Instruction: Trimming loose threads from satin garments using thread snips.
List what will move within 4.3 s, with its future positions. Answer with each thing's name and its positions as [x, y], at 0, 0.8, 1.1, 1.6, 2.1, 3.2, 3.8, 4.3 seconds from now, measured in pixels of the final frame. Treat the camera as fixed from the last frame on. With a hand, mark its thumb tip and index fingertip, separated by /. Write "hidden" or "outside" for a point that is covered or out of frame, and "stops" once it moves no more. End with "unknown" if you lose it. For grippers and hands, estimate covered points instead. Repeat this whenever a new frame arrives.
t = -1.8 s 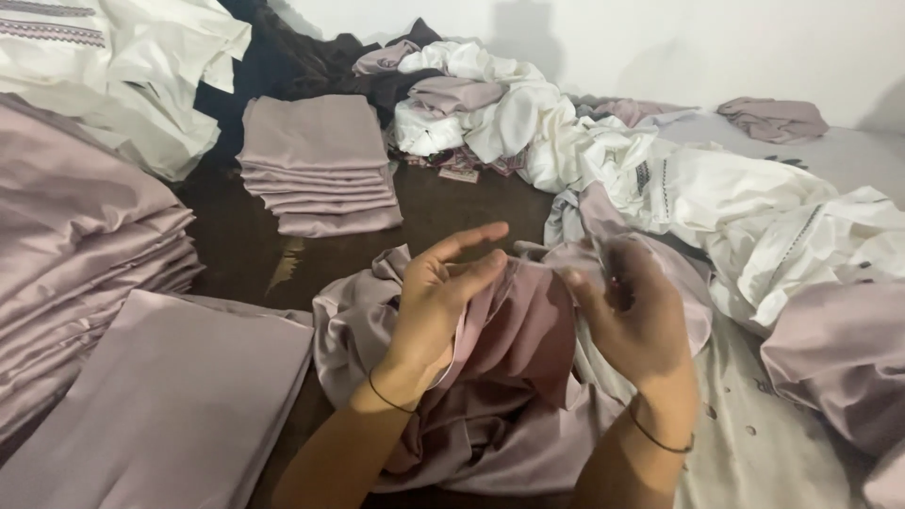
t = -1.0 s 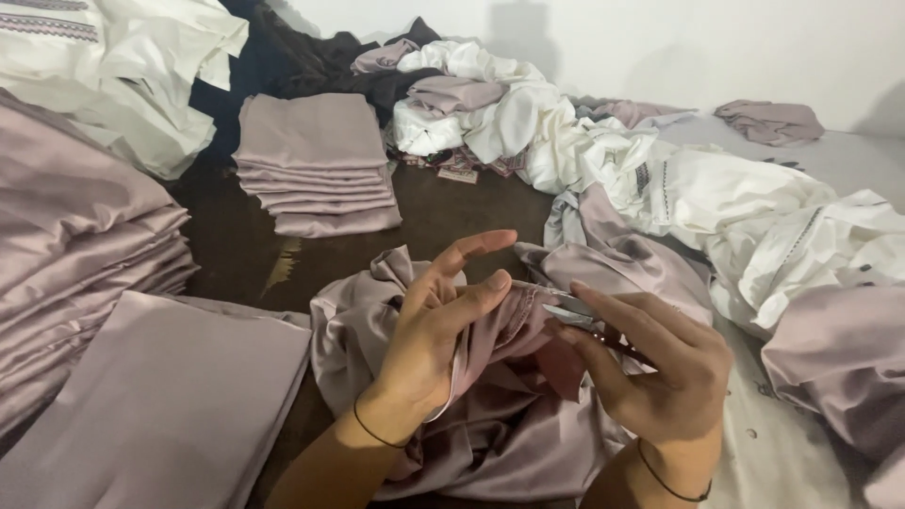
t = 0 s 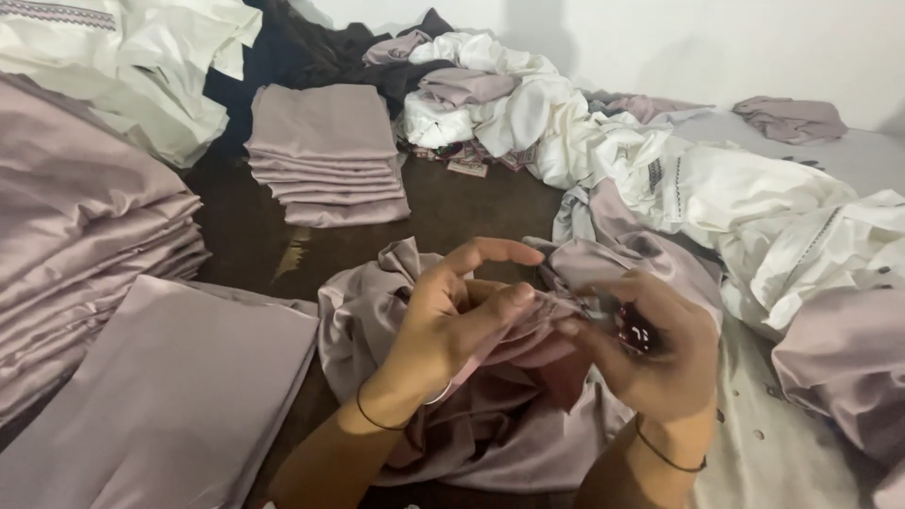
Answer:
mauve satin garment: [502, 375] [510, 364] [513, 362] [506, 365] [511, 368] [495, 382] [477, 387] [505, 381]
metal thread snips: [622, 322] [776, 315] [746, 317] [639, 281] [649, 307] [627, 314] [630, 346] [707, 310]
left hand: [530, 295]/[542, 268] [474, 252]/[473, 277] [476, 262]/[465, 257] [517, 258]/[512, 272] [536, 265]/[505, 281] [565, 329]/[553, 324] [518, 314]/[539, 323] [502, 297]/[508, 296]
right hand: [559, 323]/[574, 282] [706, 296]/[720, 309] [684, 302]/[703, 315] [614, 279]/[623, 268] [581, 296]/[579, 285] [583, 299]/[586, 306] [560, 355]/[572, 304] [634, 299]/[636, 293]

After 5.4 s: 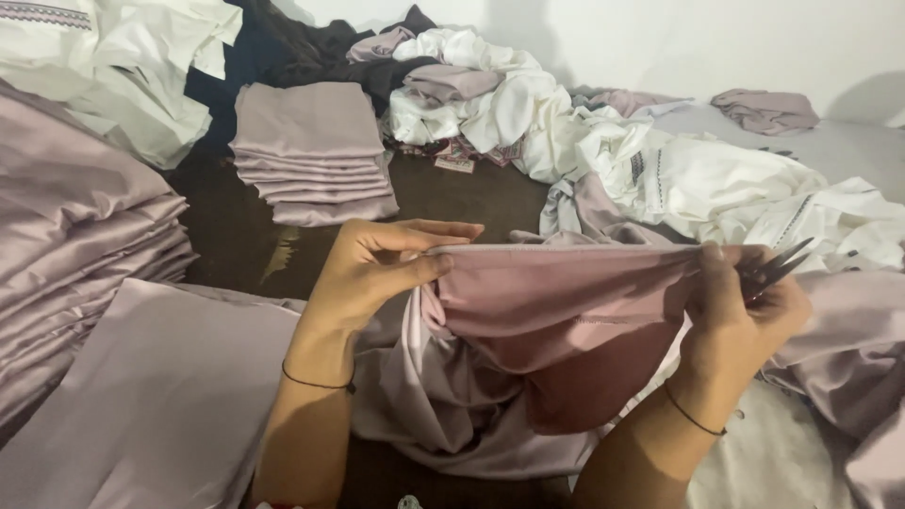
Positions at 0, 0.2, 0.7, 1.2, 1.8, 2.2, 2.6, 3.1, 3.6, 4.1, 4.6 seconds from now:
mauve satin garment: [516, 353] [514, 346] [495, 354] [484, 367] [483, 372] [485, 375] [480, 368] [483, 362] [485, 369] stops
metal thread snips: [766, 274] [735, 275] [651, 263] [639, 307] [569, 310] [562, 315] [567, 294] [598, 251] [582, 310] [602, 314] [590, 317]
left hand: [453, 266]/[463, 247] [424, 218]/[434, 228] [507, 284]/[501, 259] [505, 267]/[511, 273] [518, 290]/[533, 306] [526, 295]/[522, 328] [488, 257]/[496, 275] [498, 245]/[513, 225] [501, 275]/[520, 225] [499, 282]/[521, 228] [494, 279]/[524, 228]
right hand: [709, 244]/[706, 275] [676, 254]/[674, 280] [603, 240]/[598, 264] [597, 312]/[598, 255] [554, 325]/[565, 293] [553, 328]/[557, 299] [530, 307]/[541, 298] [567, 254]/[569, 257] [561, 323]/[575, 277] [569, 330]/[587, 276] [563, 332]/[581, 290]

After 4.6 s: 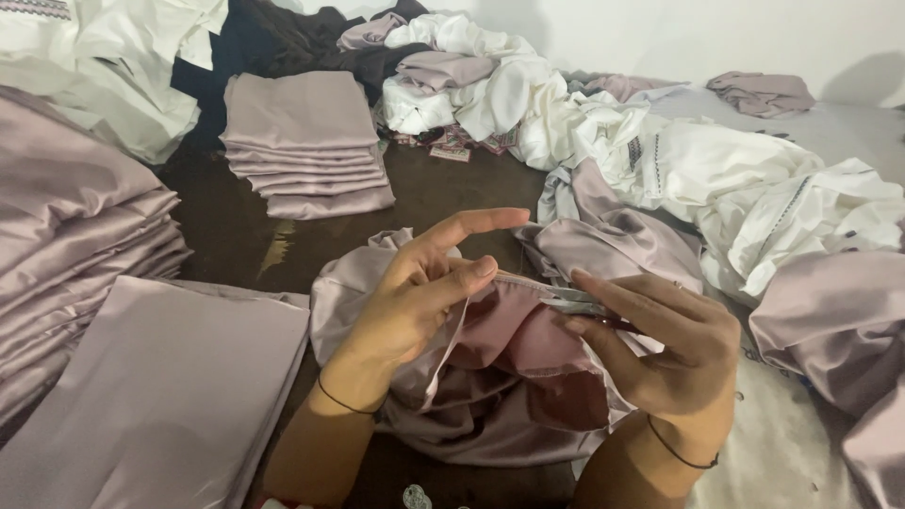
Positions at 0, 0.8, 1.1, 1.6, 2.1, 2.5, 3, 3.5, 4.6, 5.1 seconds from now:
mauve satin garment: [488, 361] [493, 361] [512, 355] [523, 345] [506, 353] [498, 348] [494, 357] [491, 365] [511, 347] [525, 349]
metal thread snips: [591, 305] [631, 283] [706, 241] [714, 233] [671, 259] [643, 245] [603, 291] [588, 295] [790, 276] [808, 278]
left hand: [493, 269]/[522, 216] [524, 257]/[529, 214] [481, 277]/[509, 205] [496, 233]/[502, 226] [494, 240]/[522, 225] [471, 227]/[479, 229] [483, 254]/[447, 298] [493, 265]/[465, 304] [460, 261]/[482, 233] [453, 252]/[454, 239]
right hand: [564, 321]/[582, 279] [580, 273]/[577, 288] [667, 238]/[652, 253] [685, 224]/[660, 247] [640, 237]/[633, 254] [615, 244]/[630, 250] [581, 292]/[593, 252] [565, 309]/[579, 265] [725, 238]/[727, 276] [747, 241]/[751, 274]

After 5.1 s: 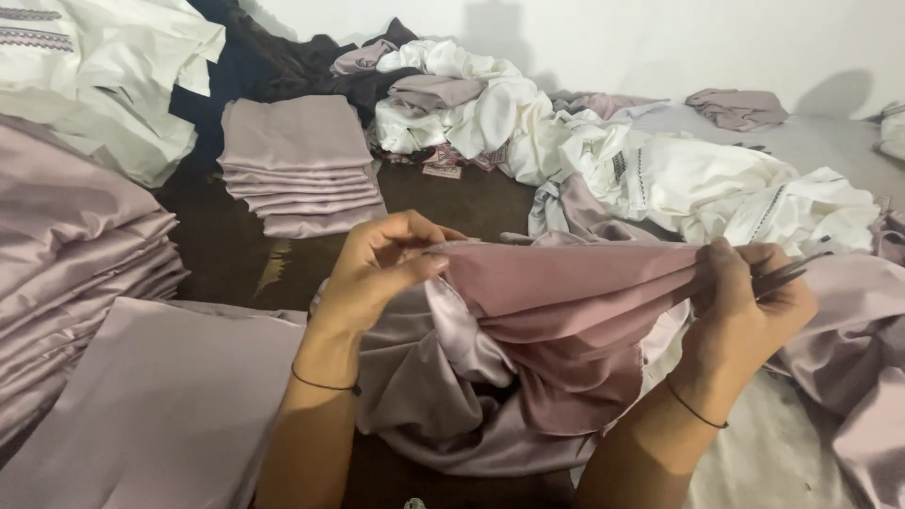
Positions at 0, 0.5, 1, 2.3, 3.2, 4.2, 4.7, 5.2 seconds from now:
mauve satin garment: [516, 353] [504, 354] [488, 363] [494, 365] [496, 367] stops
metal thread snips: [778, 277] [715, 262] [613, 262] [614, 318] [589, 322] [573, 322] stops
left hand: [445, 262]/[445, 249] [498, 291]/[427, 295] [500, 283]/[437, 306] [507, 307]/[534, 303] [511, 315]/[544, 308] [516, 322]/[541, 314] stops
right hand: [720, 244]/[725, 276] [666, 235]/[683, 275] [581, 285]/[586, 248] [579, 331]/[581, 274] [569, 340]/[575, 287] [566, 343]/[568, 289] [566, 349]/[570, 292] [567, 344]/[565, 297]

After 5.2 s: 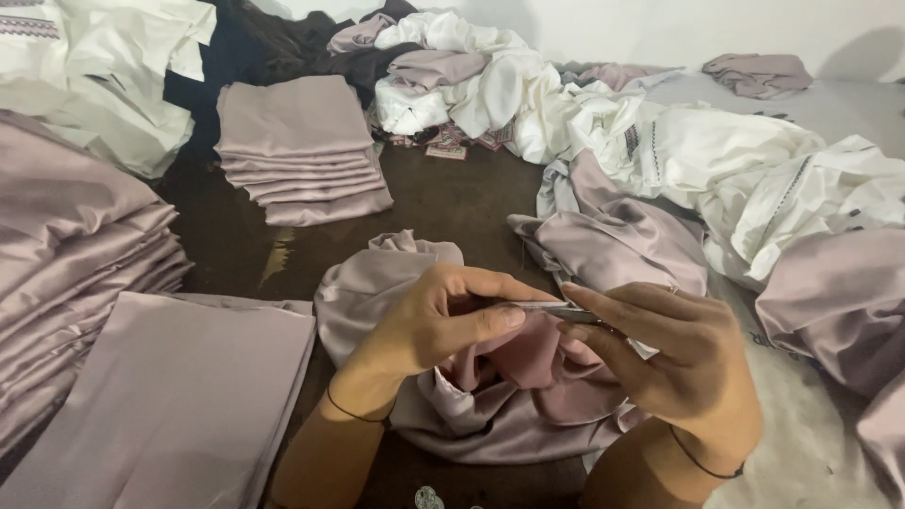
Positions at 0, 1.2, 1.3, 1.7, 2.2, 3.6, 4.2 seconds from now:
mauve satin garment: [495, 368] [493, 366] [493, 366] [498, 361] [508, 355] [535, 339] [542, 337]
metal thread snips: [577, 315] [564, 303] [590, 298] [637, 286] [642, 270] [853, 260] [894, 260]
left hand: [522, 318]/[551, 308] [506, 311]/[540, 294] [508, 309]/[539, 297] [513, 300]/[520, 279] [493, 250]/[507, 256] [470, 272]/[489, 244] [510, 280]/[509, 243]
right hand: [575, 336]/[572, 287] [558, 323]/[560, 272] [564, 316]/[564, 262] [556, 287]/[557, 286] [576, 266]/[586, 256] [788, 228]/[810, 276] [844, 221]/[825, 233]

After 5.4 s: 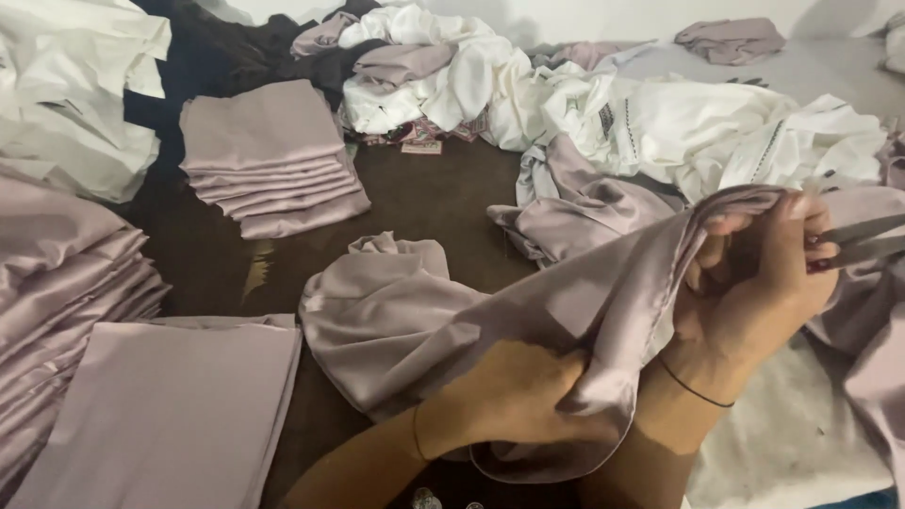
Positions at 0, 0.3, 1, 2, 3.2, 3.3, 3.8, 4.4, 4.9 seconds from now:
mauve satin garment: [530, 318] [521, 325] [461, 358] [493, 306] [489, 318] [491, 318] [450, 340] [446, 344] [440, 350]
metal thread snips: [855, 243] [862, 233] [552, 251] [843, 229] [833, 219] [840, 221] [617, 241] [535, 283] [530, 286]
left hand: [600, 427]/[559, 385] [512, 276]/[523, 277] [473, 255]/[463, 298] [374, 249]/[388, 221] [392, 253]/[344, 271] [396, 254]/[344, 270] [437, 253]/[417, 233] [467, 273]/[471, 235] [471, 285]/[481, 247]
right hand: [795, 191]/[753, 224] [787, 185]/[768, 216] [498, 266]/[485, 211] [781, 195]/[796, 243] [791, 177]/[794, 191] [797, 180]/[808, 188] [579, 260]/[579, 211] [519, 305]/[522, 263] [522, 307]/[520, 268]

